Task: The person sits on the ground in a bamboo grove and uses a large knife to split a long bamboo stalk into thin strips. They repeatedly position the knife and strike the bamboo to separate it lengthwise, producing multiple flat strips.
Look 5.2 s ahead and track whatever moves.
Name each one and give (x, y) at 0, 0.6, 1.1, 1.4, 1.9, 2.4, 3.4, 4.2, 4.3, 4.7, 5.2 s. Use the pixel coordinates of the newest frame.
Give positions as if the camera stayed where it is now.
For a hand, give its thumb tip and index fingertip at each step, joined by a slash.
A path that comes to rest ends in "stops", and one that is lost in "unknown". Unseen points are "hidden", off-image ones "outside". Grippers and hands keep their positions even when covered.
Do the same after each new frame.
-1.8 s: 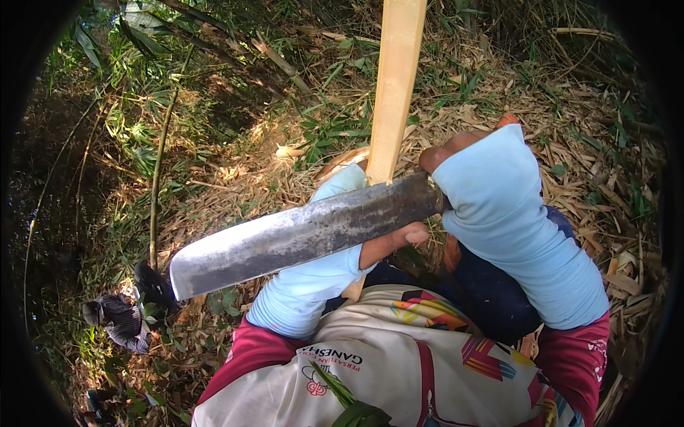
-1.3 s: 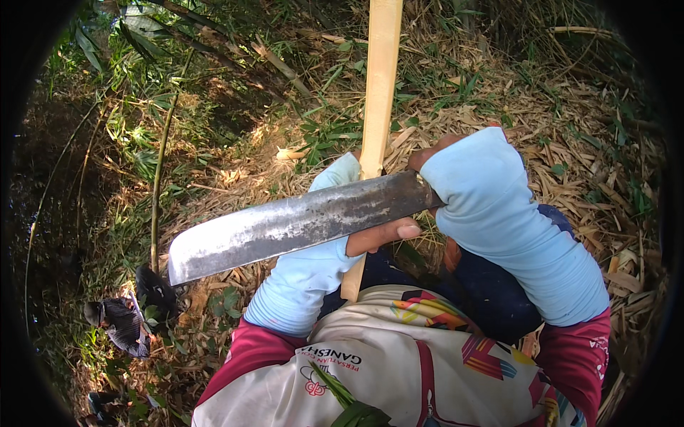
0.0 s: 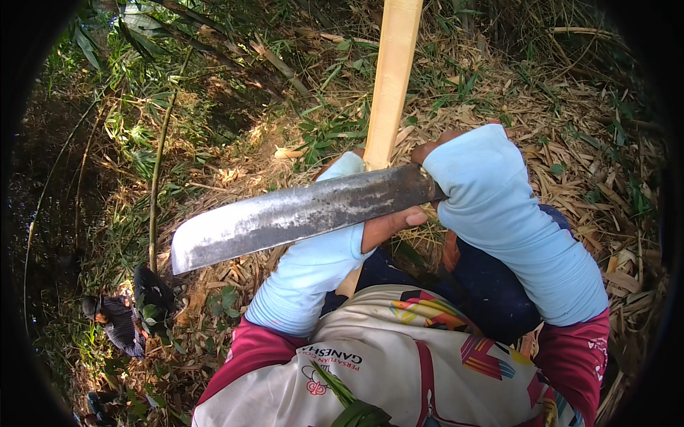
large steel machete: (326, 207) (323, 197) (323, 201) (325, 200) (324, 202) (325, 201) (328, 197) (344, 109) (339, 138) (328, 154) (329, 165)
long flat bamboo slat: (382, 139) (382, 137) (382, 139) (387, 140) (384, 141) (391, 138) (387, 137) (385, 133) (373, 111) (383, 120) (387, 122)
left hand: (425, 217)/(397, 175) (424, 206)/(394, 167) (413, 206)/(388, 169) (419, 203)/(405, 179) (420, 202)/(401, 175) (414, 203)/(390, 167) (418, 195)/(399, 166) (414, 155)/(394, 141) (410, 157)/(391, 144) (407, 167)/(392, 154) (409, 174)/(393, 157)
right hand: (432, 183)/(425, 174) (436, 185)/(425, 162) (436, 177)/(427, 162) (437, 183)/(427, 157) (435, 176)/(425, 156) (434, 174)/(427, 158) (437, 178)/(427, 157) (448, 135)/(445, 123) (441, 146)/(438, 136) (428, 162)/(424, 151) (425, 159)/(423, 148)

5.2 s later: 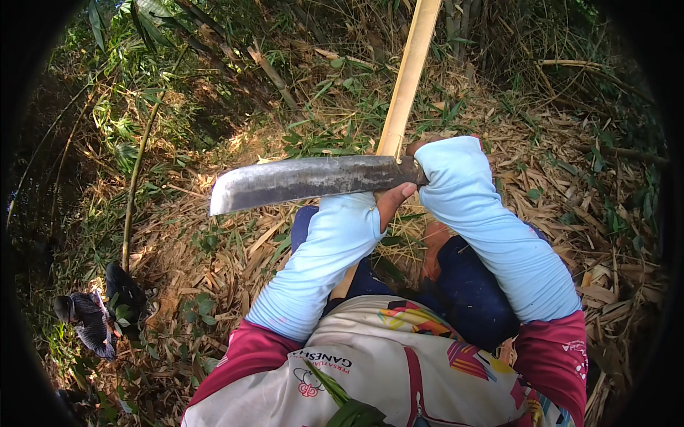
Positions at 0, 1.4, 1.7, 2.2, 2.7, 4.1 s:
large steel machete: (331, 176) (457, 49) (331, 173) (331, 211) (326, 216) (327, 199)
long flat bamboo slat: (391, 141) (364, 149) (367, 138) (384, 147) (386, 149) (376, 152)
left hand: (408, 189)/(393, 173) (373, 197)/(358, 177) (382, 187)/(372, 169) (409, 223)/(376, 172) (408, 224)/(383, 184) (401, 203)/(379, 188)
right hand: (421, 177)/(420, 167) (464, 120)/(480, 111) (426, 185)/(423, 164) (429, 196)/(427, 179) (429, 189)/(422, 175) (422, 183)/(419, 173)

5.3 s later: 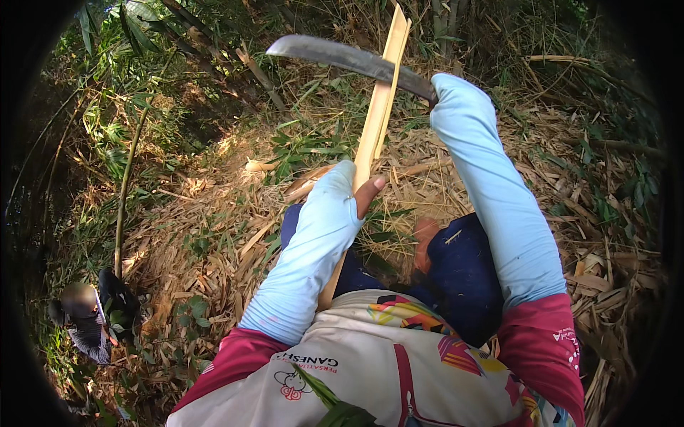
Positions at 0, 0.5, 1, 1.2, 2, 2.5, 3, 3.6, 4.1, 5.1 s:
large steel machete: (366, 64) (484, 40) (315, 132) (311, 203) (309, 231) (308, 230) (308, 235) (307, 238) (307, 233) (311, 229)
long flat bamboo slat: (366, 156) (357, 155) (349, 163) (359, 138) (370, 143) (374, 144) stops
left hand: (379, 179)/(358, 186) (366, 207)/(350, 186) (365, 182)/(352, 150) (371, 191)/(354, 152) (414, 234)/(345, 157) (409, 238)/(348, 167) (409, 239)/(347, 160) (412, 234)/(353, 161) (408, 234)/(350, 164) (407, 231)/(355, 177)
right hand: (446, 108)/(439, 100) (484, 99)/(496, 93) (413, 164)/(418, 142) (420, 192)/(402, 169) (413, 186)/(405, 173) (417, 186)/(409, 174) (412, 193)/(402, 176) (413, 190)/(402, 176) (412, 189)/(402, 174) (415, 184)/(406, 171)

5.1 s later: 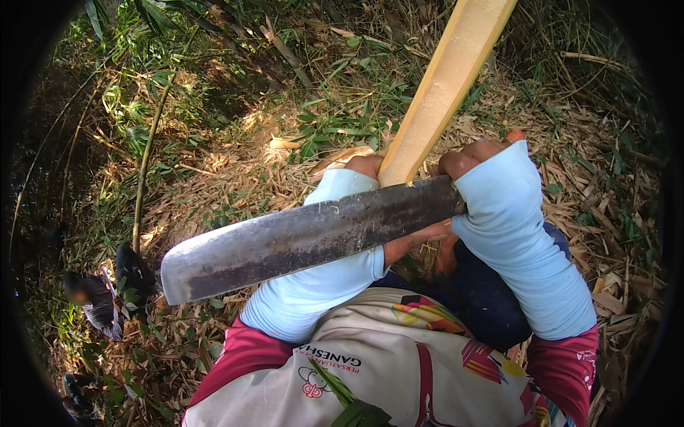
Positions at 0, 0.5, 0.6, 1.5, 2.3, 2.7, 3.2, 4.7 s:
large steel machete: (333, 230) (337, 181) (341, 173) (501, 9) (344, 129) (336, 204) (335, 216) (346, 155)
long flat bamboo slat: (415, 139) (402, 128) (402, 124) (401, 159) (388, 102) (392, 119) (399, 123) (385, 116)
left hand: (440, 243)/(387, 176) (439, 195)/(408, 169) (440, 185)/(408, 158) (406, 236)/(375, 219) (392, 173)/(385, 141) (418, 206)/(387, 151) (430, 233)/(383, 170) (406, 172)/(382, 147)
right hand: (453, 188)/(444, 173) (451, 168)/(449, 147) (451, 162)/(447, 141) (541, 87)/(551, 80) (450, 164)/(450, 141) (446, 185)/(442, 169) (448, 183)/(437, 167) (441, 140)/(438, 135)

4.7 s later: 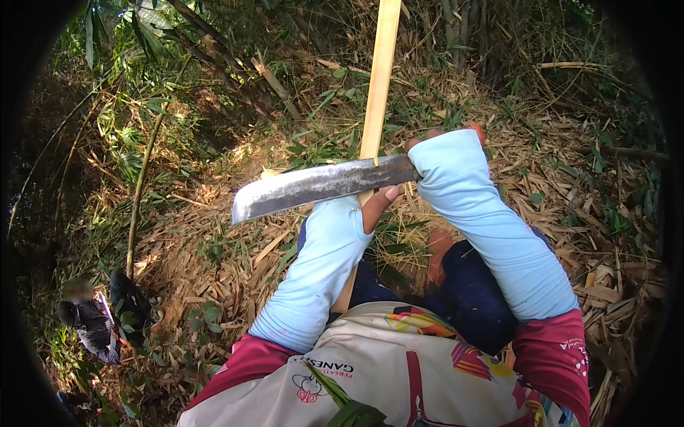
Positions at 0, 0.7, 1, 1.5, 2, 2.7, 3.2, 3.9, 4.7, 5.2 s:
large steel machete: (338, 180) (382, 80) (485, 47) (353, 122) (339, 202) (339, 203) (350, 161) (475, 44) (328, 241) (328, 238)
long flat bamboo slat: (371, 144) (379, 162) (382, 167) (368, 151) (380, 142) (383, 147) (379, 137) (396, 155) (378, 166) (385, 166)
left hand: (391, 192)/(369, 171) (385, 222)/(371, 217) (382, 230)/(374, 220) (379, 190)/(376, 169) (400, 218)/(392, 183) (399, 209)/(388, 191) (394, 195)/(386, 186) (402, 200)/(388, 179) (413, 251)/(370, 189) (414, 248)/(372, 199)
right hand: (420, 162)/(418, 158) (458, 123)/(452, 117) (511, 109)/(516, 104) (434, 165)/(439, 143) (431, 195)/(431, 185) (429, 183)/(429, 179) (440, 155)/(437, 151) (469, 121)/(481, 111) (422, 207)/(418, 200) (425, 207)/(419, 193)

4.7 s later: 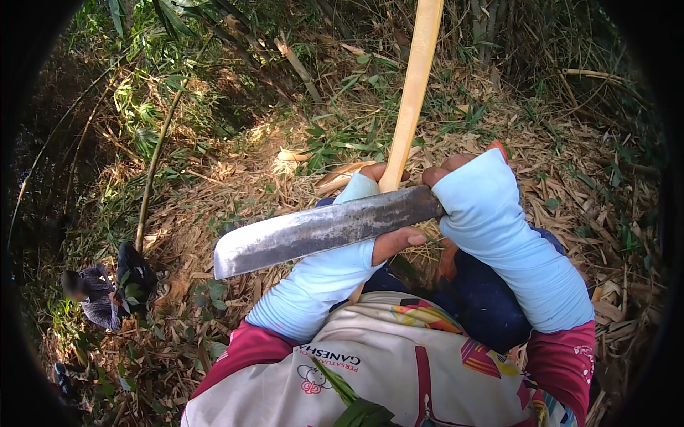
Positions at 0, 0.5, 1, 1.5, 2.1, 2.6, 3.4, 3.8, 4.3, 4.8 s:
large steel machete: (342, 223) (342, 220) (340, 229) (342, 226) (346, 187) (353, 189) (527, 42) (367, 136) (346, 205) (347, 213)
long flat bamboo slat: (400, 149) (407, 150) (405, 151) (413, 150) (404, 137) (402, 143) (392, 154) (392, 122) (397, 135) (401, 138)
left hand: (430, 241)/(390, 173) (431, 238)/(391, 183) (435, 245)/(392, 180) (432, 242)/(392, 185) (430, 193)/(407, 176) (420, 209)/(404, 179) (386, 202)/(381, 179) (401, 185)/(386, 160) (428, 223)/(395, 170) (437, 238)/(395, 176)
right hand: (441, 197)/(438, 188) (444, 196)/(440, 182) (440, 203)/(429, 186) (441, 199)/(432, 181) (441, 175)/(437, 160) (439, 169)/(434, 159) (511, 104)/(523, 99) (454, 168)/(453, 149) (444, 199)/(437, 180) (443, 192)/(440, 182)

